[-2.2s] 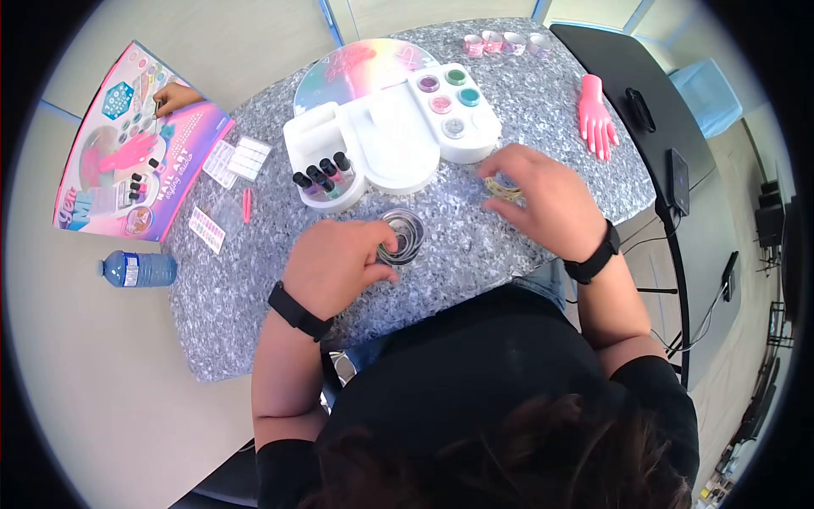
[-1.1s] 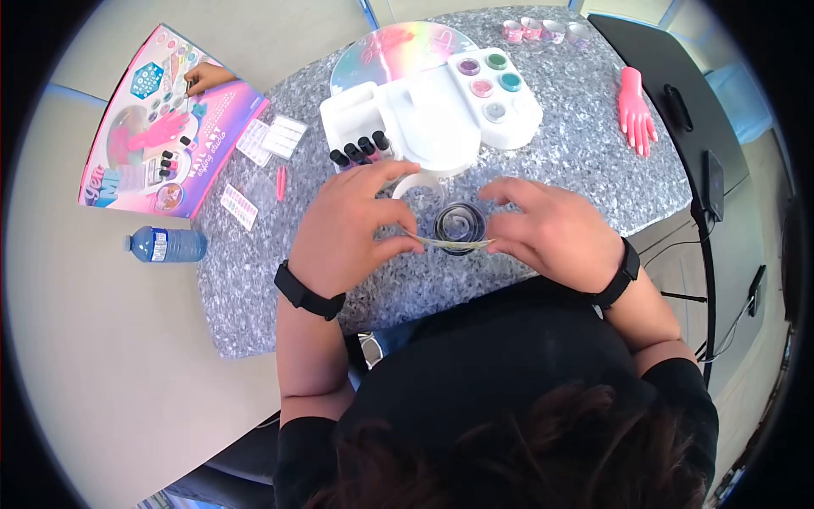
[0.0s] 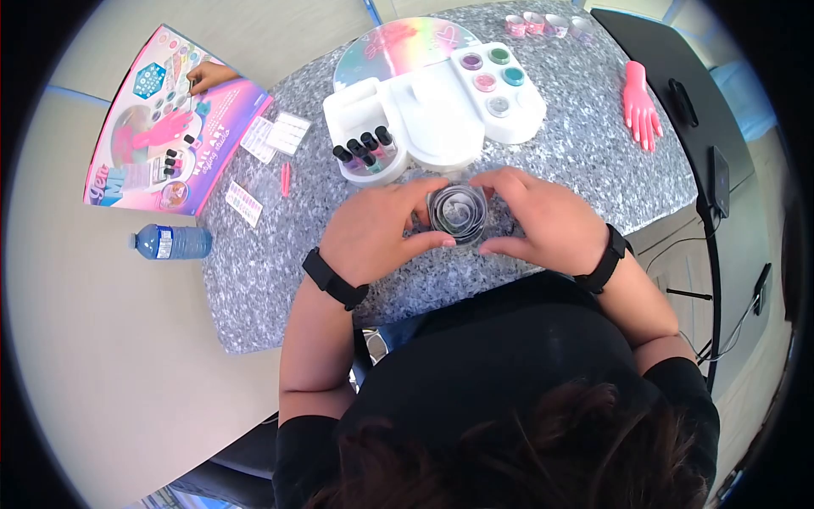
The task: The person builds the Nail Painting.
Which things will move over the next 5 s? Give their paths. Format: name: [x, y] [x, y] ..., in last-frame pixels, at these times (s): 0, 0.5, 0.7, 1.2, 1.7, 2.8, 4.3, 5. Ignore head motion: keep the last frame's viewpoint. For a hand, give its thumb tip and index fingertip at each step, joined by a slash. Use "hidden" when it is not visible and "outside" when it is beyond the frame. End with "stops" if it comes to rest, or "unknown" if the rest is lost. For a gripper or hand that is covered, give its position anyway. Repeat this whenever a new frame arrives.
coil of dark patterned foil strips: [458, 213] [457, 205] [447, 200] [343, 100] hidden hidden hidden hidden
yellow patterned foil strip: [458, 216] [457, 214] [450, 205] [352, 106] [336, 124] stops
pink patterned foil strip: [515, 25] [515, 25] [515, 25] [515, 25] [515, 25] [466, 226] [470, 214] [466, 204]
pink patterned foil strip: [535, 23] [535, 23] [535, 23] [535, 23] [535, 23] [476, 198] stops
left hand: [446, 242]/[443, 181] [452, 244]/[446, 171] [446, 233]/[434, 188] [259, 132]/[266, 119] [274, 130]/[297, 116] [325, 146]/[384, 131] [452, 224]/[443, 215] [452, 215]/[449, 200]
right hand: [492, 244]/[481, 180] [487, 231]/[475, 179] [481, 220]/[462, 173] [362, 100]/[336, 64] [366, 88]/[353, 47] [499, 220]/[488, 217] [506, 226]/[491, 217] [498, 228]/[476, 203]

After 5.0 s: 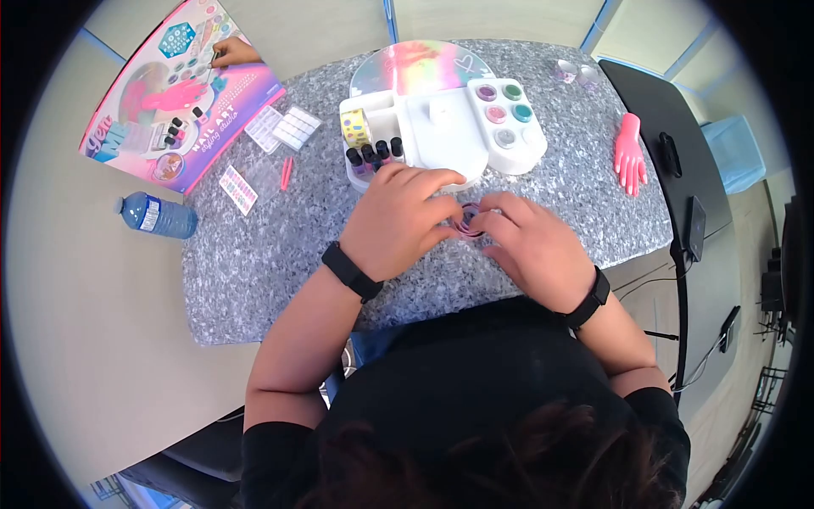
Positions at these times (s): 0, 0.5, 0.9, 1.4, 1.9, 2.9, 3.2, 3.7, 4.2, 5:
purple and white patterned foil strip: [567, 71] [567, 71] [565, 76] [528, 208] [477, 220] [479, 233] [477, 226] [450, 207] [445, 204] [440, 184]
pale lavender foil strip: [589, 75] [589, 75] [575, 119] [540, 203] [547, 204] [562, 206] stops
left hand: [451, 231]/[452, 216] [446, 200]/[439, 189] [431, 182]/[430, 175] [434, 197]/[429, 192] [476, 246]/[480, 214] [468, 258]/[479, 221] [472, 247]/[473, 209] [448, 220]/[450, 192] [450, 217]/[449, 191] [430, 195]/[426, 177]
right hand: [493, 248]/[478, 222] [553, 109]/[549, 72] [583, 81]/[571, 73] [558, 219]/[554, 212] [507, 240]/[503, 232] [495, 246]/[500, 235] [495, 236]/[498, 216] [473, 218]/[478, 200] [464, 214]/[472, 204] [453, 211]/[464, 200]

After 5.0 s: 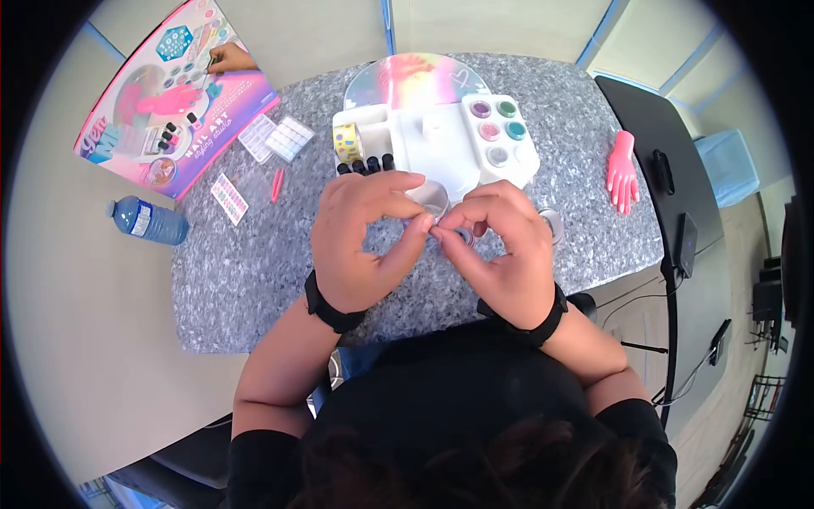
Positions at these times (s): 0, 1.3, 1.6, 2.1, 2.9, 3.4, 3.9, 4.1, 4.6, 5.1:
purple and white patterned foil strip: [430, 204] [431, 211] [431, 219] [430, 215] [457, 248] [461, 242] [461, 242] [460, 240] stops
left hand: [420, 215]/[416, 197] [424, 220]/[413, 207] [426, 224]/[416, 204] [425, 219]/[413, 196] [443, 248]/[433, 211] [452, 258]/[462, 226] [442, 258]/[448, 234] [443, 256]/[450, 223] [451, 274]/[456, 216] [448, 269]/[451, 209]
right hand: [443, 231]/[453, 221] [445, 238]/[455, 226] [447, 243]/[452, 232] [446, 241]/[452, 227] [478, 215]/[481, 205] [482, 212]/[492, 200] [480, 209]/[489, 200] [484, 211]/[490, 201] [489, 211]/[493, 199] [494, 207]/[501, 196]

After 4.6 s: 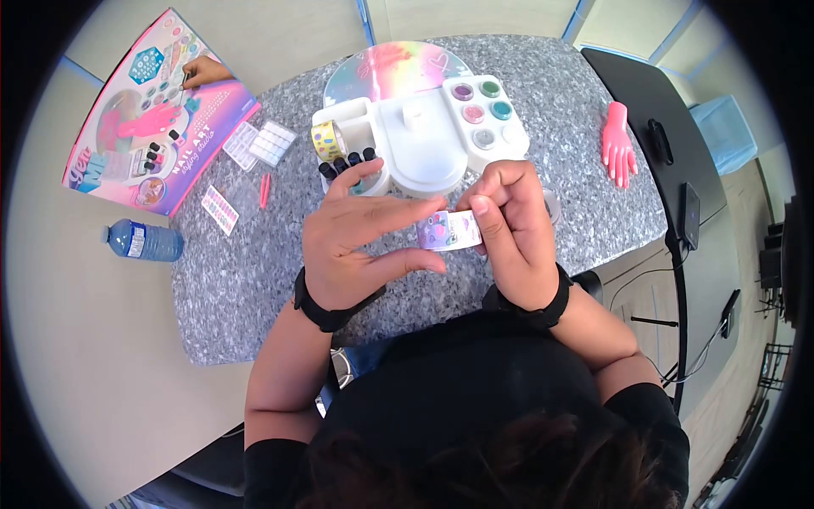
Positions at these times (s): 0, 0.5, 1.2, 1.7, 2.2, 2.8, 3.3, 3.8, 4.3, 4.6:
left hand: [440, 267]/[439, 207] [438, 262]/[434, 200] [434, 246]/[441, 207] [434, 245]/[440, 203] [434, 248]/[441, 205] [430, 228]/[424, 200] [426, 236]/[432, 198] [431, 249]/[442, 180] [412, 232]/[425, 181] [426, 224]/[422, 185]
right hand: [475, 197]/[478, 185] [479, 193]/[485, 181] [462, 226]/[459, 214] [459, 224]/[455, 210] [457, 225]/[458, 209] [476, 248]/[473, 240] [474, 252]/[473, 245] [469, 250]/[468, 249] [458, 247]/[455, 239] [454, 247]/[447, 220]

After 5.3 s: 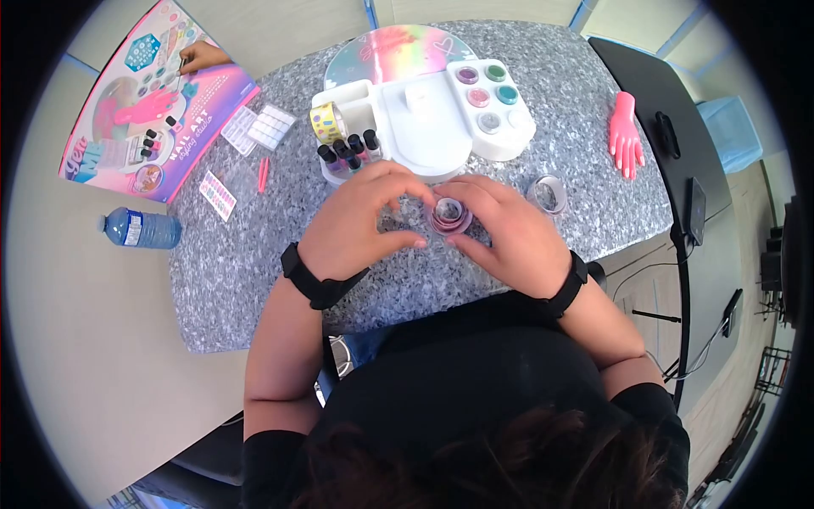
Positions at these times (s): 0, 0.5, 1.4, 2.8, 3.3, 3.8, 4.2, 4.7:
pink patterned foil strip: [449, 215] [447, 212] [443, 209] [436, 208] [428, 227] [429, 230] [434, 228] [382, 119]
pink patterned foil strip: [449, 211] [448, 209] [441, 206] [436, 204] [428, 225] [429, 227] [435, 225] [390, 117]
purple and white patterned foil strip: [449, 216] [447, 213] [441, 213] [436, 209] [428, 227] [429, 230] [435, 228] [386, 120]
pale lavender foil strip: [547, 195] [547, 195] [547, 195] [430, 207] [426, 224] [429, 228] [437, 228] [372, 129]
left hand: [420, 236]/[424, 194] [423, 225]/[431, 213] [430, 234]/[428, 221] [406, 231]/[395, 208] [413, 243]/[418, 187] [415, 255]/[422, 194] [417, 250]/[420, 229] [377, 162]/[362, 136]
right hand: [458, 231]/[448, 189] [456, 229]/[441, 179] [461, 225]/[459, 215] [460, 239]/[461, 227] [453, 252]/[446, 224] [453, 255]/[441, 210] [456, 243]/[445, 207] [393, 139]/[382, 85]

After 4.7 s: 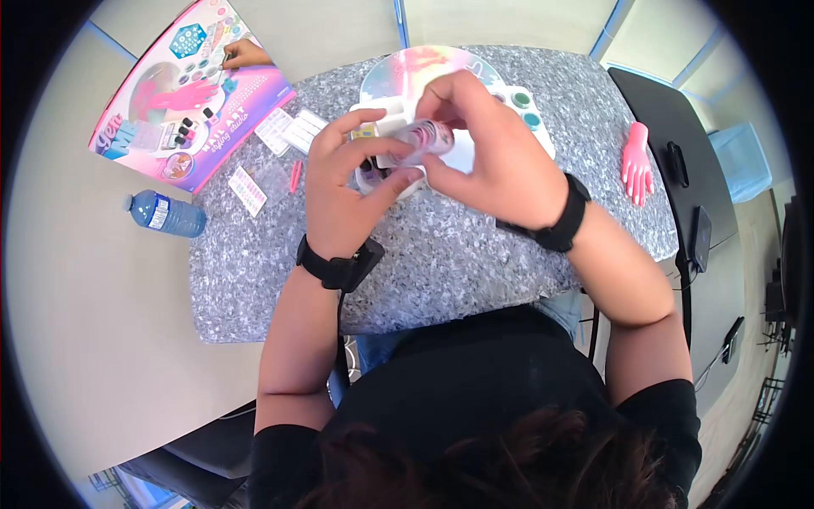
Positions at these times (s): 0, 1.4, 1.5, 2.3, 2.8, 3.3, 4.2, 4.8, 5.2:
pale lavender foil strip: [413, 144] [406, 178] stops
clear tray of false nails: [275, 131] [273, 127] [275, 129] [274, 128] [369, 124] [375, 129] stops
clear tray of white false nails: [305, 131] [305, 131] [305, 131] [305, 131] [305, 131] [305, 131] [356, 120] [377, 144] [377, 144]
left hand: [413, 174]/[402, 149] [278, 134]/[260, 119] [282, 142]/[266, 110] [262, 122]/[250, 95] [365, 106]/[364, 83] [328, 106]/[325, 86] [335, 108]/[337, 87] [357, 144]/[365, 119] [272, 201]/[269, 147]
right hand: [432, 155]/[428, 106] [434, 123]/[400, 95] [471, 98]/[443, 81] [544, 110]/[538, 98] [539, 111]/[533, 101] [538, 114]/[531, 104] [549, 98]/[543, 90] [549, 99]/[541, 91] [544, 103]/[537, 95]

